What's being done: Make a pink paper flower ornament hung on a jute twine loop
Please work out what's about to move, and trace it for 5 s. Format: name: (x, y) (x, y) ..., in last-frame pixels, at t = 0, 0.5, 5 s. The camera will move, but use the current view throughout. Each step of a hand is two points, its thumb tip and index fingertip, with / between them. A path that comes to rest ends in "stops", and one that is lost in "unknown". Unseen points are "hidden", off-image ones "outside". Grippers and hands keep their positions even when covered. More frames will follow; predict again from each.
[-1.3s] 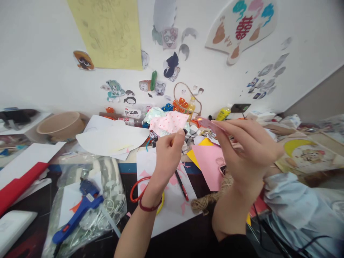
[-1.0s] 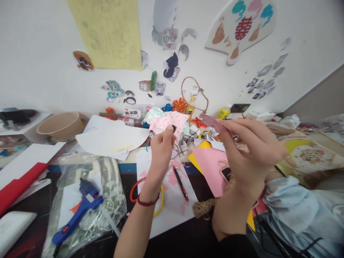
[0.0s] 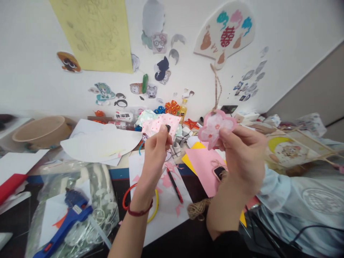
pink paper flower with twine loop: (216, 128) (200, 133) hidden
orange lighter with black top: (167, 130) (164, 139) (202, 149)
left hand: (165, 124)/(171, 146) (187, 140)/(183, 138) (199, 151)/(200, 150)
right hand: (219, 130)/(217, 132) (202, 137)/(202, 135) unknown

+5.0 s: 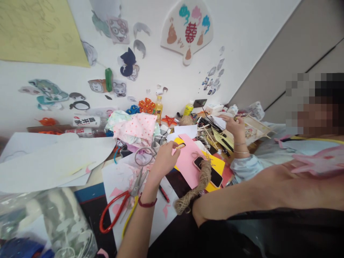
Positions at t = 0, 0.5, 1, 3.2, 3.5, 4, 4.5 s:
pink paper flower with twine loop: hidden hidden hidden (273, 137) (206, 124) (188, 120) (176, 124)
yellow lighter: hidden hidden hidden (177, 137) (160, 139) (157, 143) (158, 142)
left hand: (179, 148)/(179, 147) (176, 155)/(172, 150) (178, 154)/(174, 150) (179, 140)/(182, 146) (157, 132)/(164, 155) (156, 133)/(157, 157) (157, 133)/(158, 159)

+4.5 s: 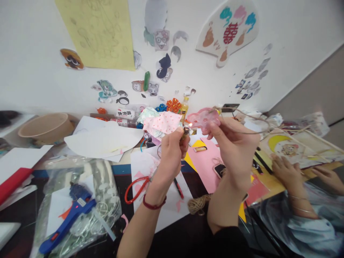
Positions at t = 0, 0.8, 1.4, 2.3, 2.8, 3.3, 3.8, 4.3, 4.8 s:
pink paper flower with twine loop: (204, 119) (194, 125) (199, 120) (208, 124) (219, 125) (214, 140) (213, 154) (213, 155) (210, 150)
yellow lighter: (185, 133) (182, 132) (185, 131) (166, 122) (164, 126) (179, 134) (175, 139) (177, 140) (178, 143)
left hand: (186, 124)/(182, 148) (185, 130)/(179, 155) (187, 130)/(180, 156) (158, 118)/(173, 137) (152, 116)/(172, 141) (195, 140)/(190, 144) (197, 145)/(188, 155) stops
right hand: (211, 123)/(206, 128) (204, 129)/(197, 127) (209, 126)/(203, 131) (217, 131)/(216, 140) (227, 131)/(226, 140) (224, 143)/(221, 153) (223, 138)/(226, 132) (224, 131)/(221, 139) (214, 142)/(221, 135)

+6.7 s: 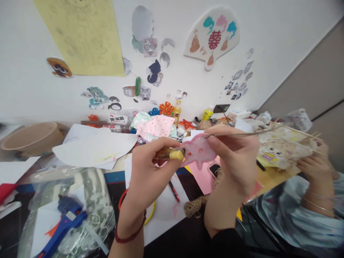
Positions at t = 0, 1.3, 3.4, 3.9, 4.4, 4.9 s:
pink paper flower with twine loop: (198, 150) (190, 151) (312, 154) (202, 178) (162, 251) (138, 233)
yellow lighter: (172, 154) (176, 152) (205, 164) stops
left hand: (179, 153)/(181, 153) (176, 148)/(182, 142) (204, 172)/(203, 162) (190, 178)/(189, 160) (160, 241)/(157, 226) (128, 202)/(130, 203)
right hand: (205, 137)/(206, 137) (189, 145)/(190, 144) (260, 131)/(245, 131) (213, 167)/(209, 166) (164, 241)/(165, 217) (152, 215)/(154, 203)

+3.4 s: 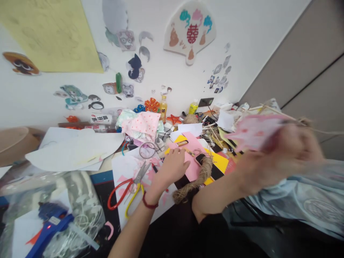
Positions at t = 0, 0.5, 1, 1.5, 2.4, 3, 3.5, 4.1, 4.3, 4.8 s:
pink paper flower with twine loop: (257, 132) (173, 163) (141, 231) (116, 219) (113, 176) (91, 193) (89, 185) (87, 186) (89, 195) (52, 220)
left hand: (188, 161)/(187, 153) (161, 163)/(162, 149) (137, 222)/(135, 211) (99, 191)/(102, 192) (110, 156)/(112, 155) (75, 169)/(75, 169) (70, 159)/(74, 162) (45, 173)/(67, 151) (58, 183)/(70, 169) unknown
right hand: (221, 117)/(213, 119) (181, 151)/(180, 152) (140, 221)/(144, 203) (127, 201)/(131, 191) (120, 164)/(117, 162) (96, 171)/(95, 170) (99, 171)/(100, 165) (99, 170)/(108, 170) (96, 171)/(100, 173) (67, 211)/(78, 147)

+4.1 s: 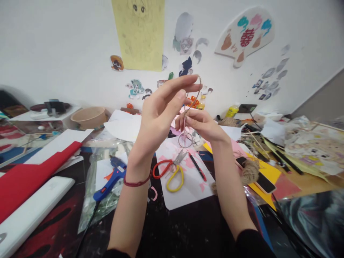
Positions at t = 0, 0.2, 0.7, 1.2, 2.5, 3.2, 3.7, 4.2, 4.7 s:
pink paper flower with twine loop: (182, 125) (184, 131) (179, 128) (173, 129) (164, 131) (177, 114) (177, 122) (180, 123) (181, 123)
left hand: (189, 91)/(203, 80) (198, 97)/(217, 83) (194, 86)/(211, 61) (176, 75)/(206, 57) (164, 93)/(177, 79) (159, 82)/(159, 82) (181, 107)/(177, 104) (179, 103)/(183, 104) (186, 105)/(184, 110)
right hand: (185, 120)/(182, 128) (183, 120)/(176, 128) (176, 132)/(189, 91) (164, 133)/(179, 136) (156, 127)/(153, 129) (171, 106)/(166, 107) (171, 112)/(170, 121) (178, 107)/(177, 122) (182, 102)/(177, 115)

